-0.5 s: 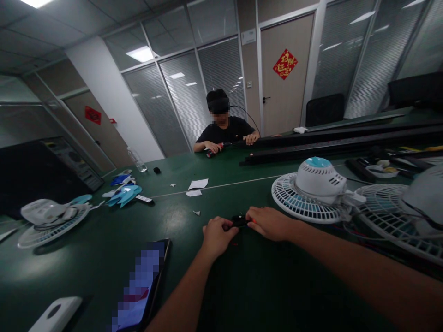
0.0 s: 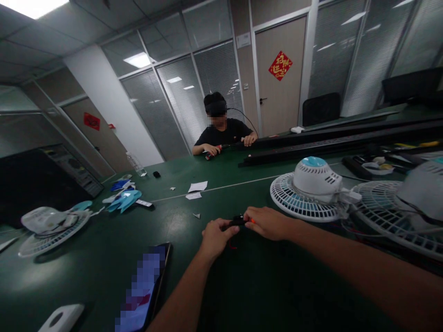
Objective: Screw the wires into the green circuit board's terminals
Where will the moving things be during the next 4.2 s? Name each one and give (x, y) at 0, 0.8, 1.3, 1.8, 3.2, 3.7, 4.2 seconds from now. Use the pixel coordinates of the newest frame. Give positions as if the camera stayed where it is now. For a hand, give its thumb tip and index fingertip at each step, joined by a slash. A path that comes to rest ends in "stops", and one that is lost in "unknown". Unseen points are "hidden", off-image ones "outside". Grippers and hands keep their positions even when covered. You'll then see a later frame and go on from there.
orange and black screwdriver: (252, 221) (254, 227) (251, 226) (249, 224) outside outside (395, 327)
small green circuit board with wires: hidden hidden hidden hidden (399, 278) (399, 278) (345, 316)
left hand: (236, 229)/(234, 226) (236, 233)/(237, 230) (236, 227)/(237, 219) (229, 220)/(233, 219) outside outside outside

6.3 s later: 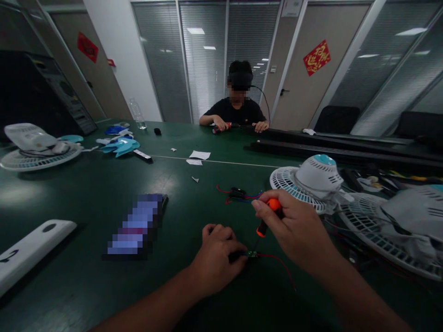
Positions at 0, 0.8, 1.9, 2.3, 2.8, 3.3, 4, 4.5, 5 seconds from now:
orange and black screwdriver: (267, 219) (265, 219) (267, 225) (269, 226) (269, 228) (267, 229) (268, 228) (263, 239) (265, 228)
right hand: (255, 202)/(257, 205) (253, 204)/(256, 205) (247, 218)/(257, 220) (255, 216)/(267, 223) (253, 222)/(260, 231) (256, 214)/(261, 217) (259, 220)/(258, 222) (252, 212)/(257, 224) (258, 215)/(256, 218)

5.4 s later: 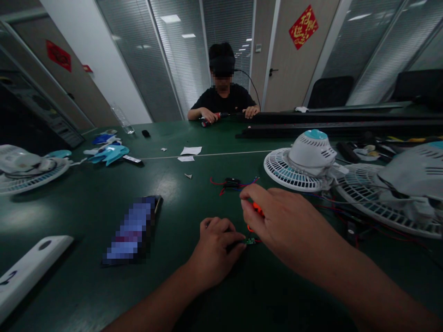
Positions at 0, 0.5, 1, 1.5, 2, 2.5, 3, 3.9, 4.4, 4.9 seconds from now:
right hand: (247, 203)/(243, 204) (235, 203)/(240, 209) (245, 200)/(247, 207) (245, 204)/(240, 203) (239, 205)/(242, 215) (242, 203)/(237, 199) (245, 208)/(236, 202) (237, 205)/(242, 211) (244, 207)/(238, 207) (235, 210)/(246, 221)

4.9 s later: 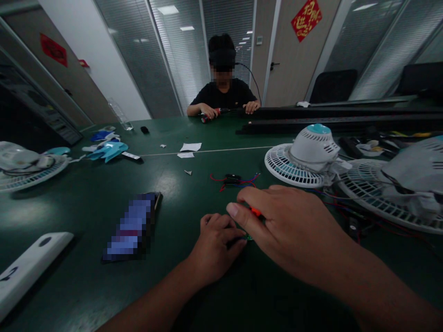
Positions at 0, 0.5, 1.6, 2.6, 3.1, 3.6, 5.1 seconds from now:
right hand: (236, 206)/(247, 217) (246, 201)/(243, 203) (231, 203)/(245, 217) (248, 207)/(242, 212) (231, 201)/(247, 212) (245, 199)/(246, 204) (233, 203)/(251, 216)

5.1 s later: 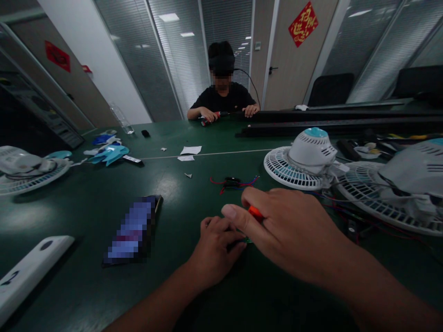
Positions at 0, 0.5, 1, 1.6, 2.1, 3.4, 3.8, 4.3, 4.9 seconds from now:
right hand: (232, 206)/(250, 219) (242, 205)/(244, 207) (242, 210)/(244, 211) (246, 212)/(243, 208) (243, 206)/(243, 203) (245, 207)/(240, 205) (246, 209)/(238, 207) (229, 206)/(239, 215) (242, 207)/(239, 204)

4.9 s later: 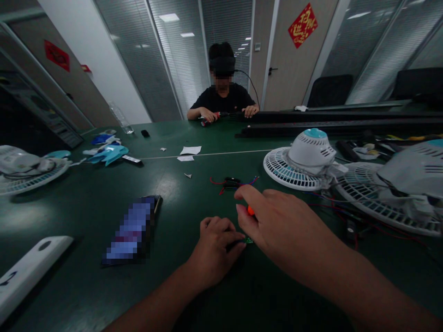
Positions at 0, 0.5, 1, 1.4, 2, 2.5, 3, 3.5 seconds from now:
right hand: (242, 208)/(239, 205) (245, 210)/(239, 211) (243, 210)/(238, 210) (232, 209)/(239, 214) (241, 203)/(241, 209) (241, 206)/(239, 209) stops

